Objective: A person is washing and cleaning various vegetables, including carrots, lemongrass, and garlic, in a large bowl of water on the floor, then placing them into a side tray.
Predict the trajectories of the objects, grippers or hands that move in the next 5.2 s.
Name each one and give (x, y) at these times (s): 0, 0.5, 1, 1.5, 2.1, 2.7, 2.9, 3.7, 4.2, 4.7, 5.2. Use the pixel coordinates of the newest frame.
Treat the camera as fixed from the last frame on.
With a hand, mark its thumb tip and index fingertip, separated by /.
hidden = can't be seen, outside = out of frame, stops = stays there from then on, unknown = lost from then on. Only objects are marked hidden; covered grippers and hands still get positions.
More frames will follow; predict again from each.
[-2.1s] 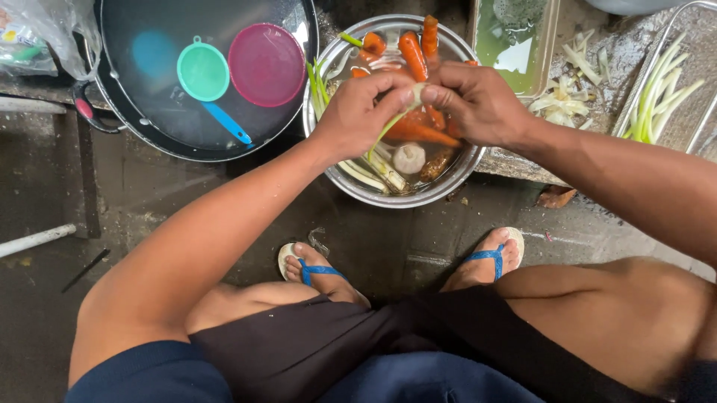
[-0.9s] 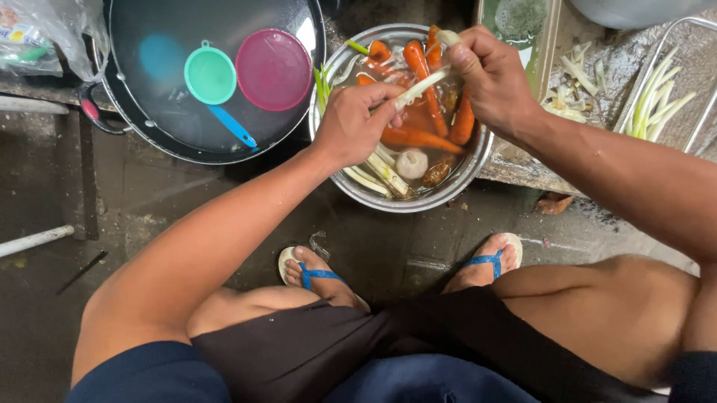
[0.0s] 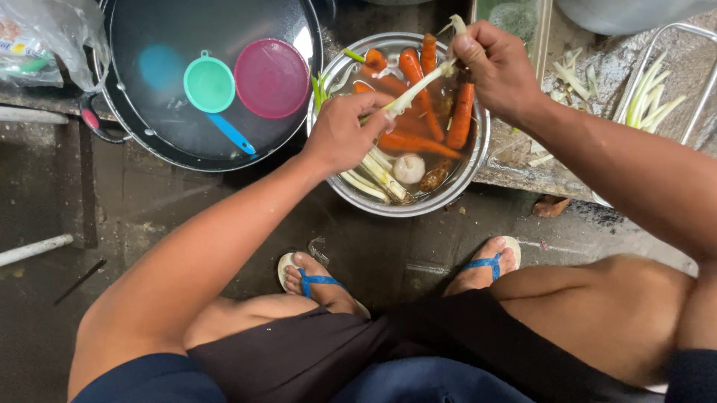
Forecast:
thin green onion stalk: (399, 104) (404, 98) (413, 101) (375, 111) (380, 127) (414, 118) (412, 123) (423, 118) (433, 147) (447, 137) (491, 125)
left hand: (384, 114)/(400, 107) (411, 104)/(409, 100) (409, 105)/(407, 113) (386, 101)/(392, 102) (395, 117)/(400, 88) (417, 114)/(427, 110) (414, 115)/(414, 133) (413, 100)/(409, 115) (419, 98)/(412, 118) (398, 70)/(398, 91) (462, 107)/(455, 120)
right hand: (455, 42)/(451, 59) (409, 116)/(425, 99) (418, 108)/(422, 118) (458, 98)/(449, 99) (580, 99)/(593, 118) (425, 109)/(426, 103) (427, 110)/(430, 92) (419, 108)/(427, 94) (422, 113)/(426, 93) (432, 118)/(430, 111) (491, 99)/(482, 83)

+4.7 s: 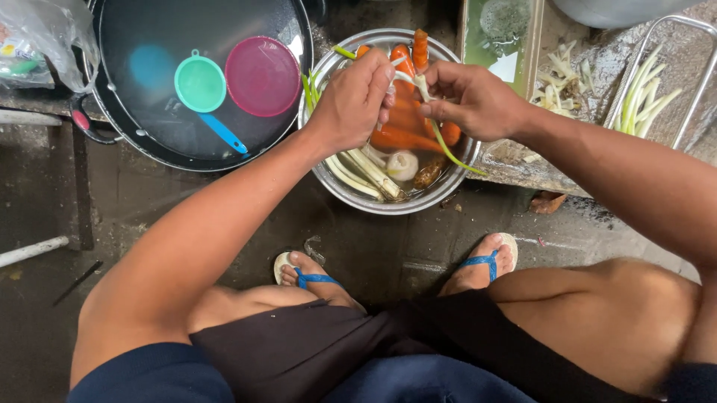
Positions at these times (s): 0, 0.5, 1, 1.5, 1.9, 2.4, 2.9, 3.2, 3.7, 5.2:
thin green onion stalk: (437, 132) (482, 119) (587, 90) (562, 117) (561, 120) (559, 121) (552, 114) (549, 118) (551, 121) (553, 110)
left hand: (385, 64)/(386, 86) (452, 101)/(446, 114) (553, 115)/(549, 120) (552, 123)/(548, 130) (562, 120)/(545, 139) (557, 123)/(541, 144) (547, 118)/(545, 123) (550, 120)/(536, 138) (550, 122)/(535, 142) (567, 111)/(563, 85)
right hand: (422, 113)/(420, 106) (481, 93)/(473, 77) (602, 73)/(597, 70) (569, 115)/(564, 109) (572, 119)/(564, 119) (590, 104)/(587, 101) (569, 122)/(557, 98) (554, 118)/(551, 115) (579, 112)/(575, 117) (588, 113)/(565, 104)

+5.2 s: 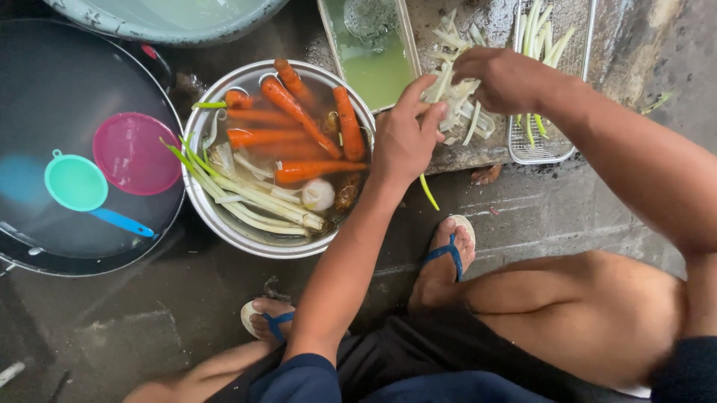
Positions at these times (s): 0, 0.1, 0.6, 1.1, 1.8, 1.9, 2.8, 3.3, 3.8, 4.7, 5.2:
thin green onion stalk: (432, 106) (427, 105) (431, 105) (446, 118) (360, 147) (273, 157) (281, 158) (289, 159) (446, 48) (516, 83) (516, 83)
left hand: (443, 106)/(435, 77) (439, 106)/(431, 78) (437, 106)/(433, 80) (453, 125)/(445, 96) (363, 145)/(384, 126) (276, 149)/(296, 151) (251, 160)/(262, 169) (333, 122)/(323, 141) (234, 146)/(190, 162) (247, 156)/(224, 140) (231, 164)/(223, 158)
right hand: (479, 90)/(456, 85) (480, 77)/(461, 69) (459, 88)/(457, 64) (463, 115)/(464, 114) (449, 91)/(449, 77) (410, 110)/(405, 103) (323, 172)/(307, 156) (352, 120)/(358, 108) (501, 72)/(505, 68) unknown

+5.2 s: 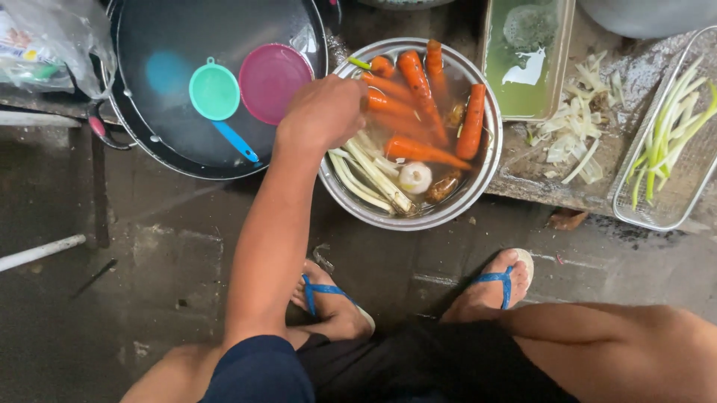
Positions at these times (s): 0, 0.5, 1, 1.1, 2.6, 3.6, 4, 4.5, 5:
long green onion stalk: hidden hidden hidden hidden (339, 139) (314, 157) (371, 137) (399, 108) (479, 88)
green onion bunch with roots: (371, 171) (371, 171) (371, 171) (371, 171) (449, 135) (415, 106) stops
left hand: (359, 122)/(352, 115) (362, 158)/(371, 157) (361, 166)/(358, 167) (356, 162)/(355, 169) (449, 90)/(439, 88) (373, 145)/(372, 139) (415, 133)/(419, 133) (363, 131)/(369, 129) (422, 134)/(423, 138)

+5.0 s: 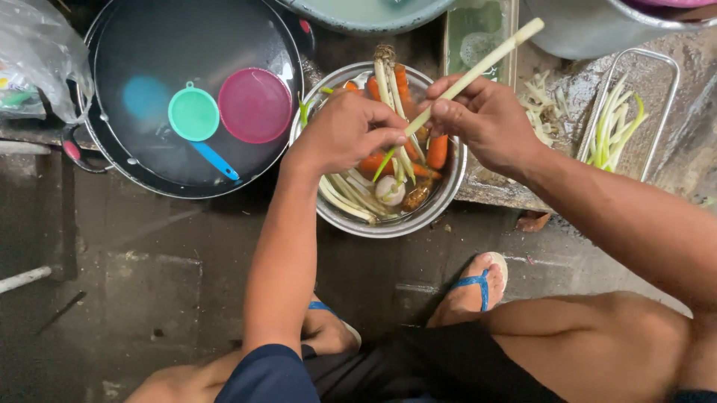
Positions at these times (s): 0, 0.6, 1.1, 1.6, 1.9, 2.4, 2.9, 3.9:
long green onion stalk: (450, 93) (448, 92) (433, 119) (452, 116) (578, 85) (607, 79) (551, 84) (509, 79)
left hand: (403, 136)/(404, 140) (424, 127)/(417, 138) (390, 84)/(386, 94) (265, 27)/(266, 39) (435, 102)/(427, 113) (514, 147)/(537, 144) (531, 113)/(530, 113) (473, 102)/(469, 114)
right hand: (432, 108)/(426, 98) (438, 109)/(425, 100) (438, 151)/(421, 139) (474, 143)/(462, 143) (567, 109)/(565, 101) (602, 93)/(598, 88) (540, 103)/(538, 99) (486, 96)/(479, 88)

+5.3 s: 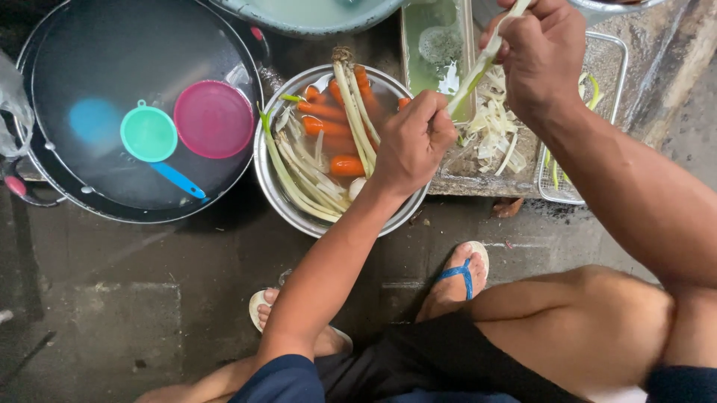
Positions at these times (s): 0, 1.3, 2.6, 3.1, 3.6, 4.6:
long green onion stalk: (479, 67) (480, 94) (607, 94) (420, 157) (360, 164) (502, 81)
left hand: (447, 115)/(440, 126) (470, 103)/(472, 108) (526, 133)/(516, 115) (367, 141)/(365, 149) (297, 135)/(300, 143) (321, 119)/(305, 135)
right hand: (505, 27)/(498, 14) (472, 99)/(478, 59) (587, 68)/(581, 75) (391, 143)/(388, 149) (332, 157)/(337, 148) (530, 108)/(531, 108)

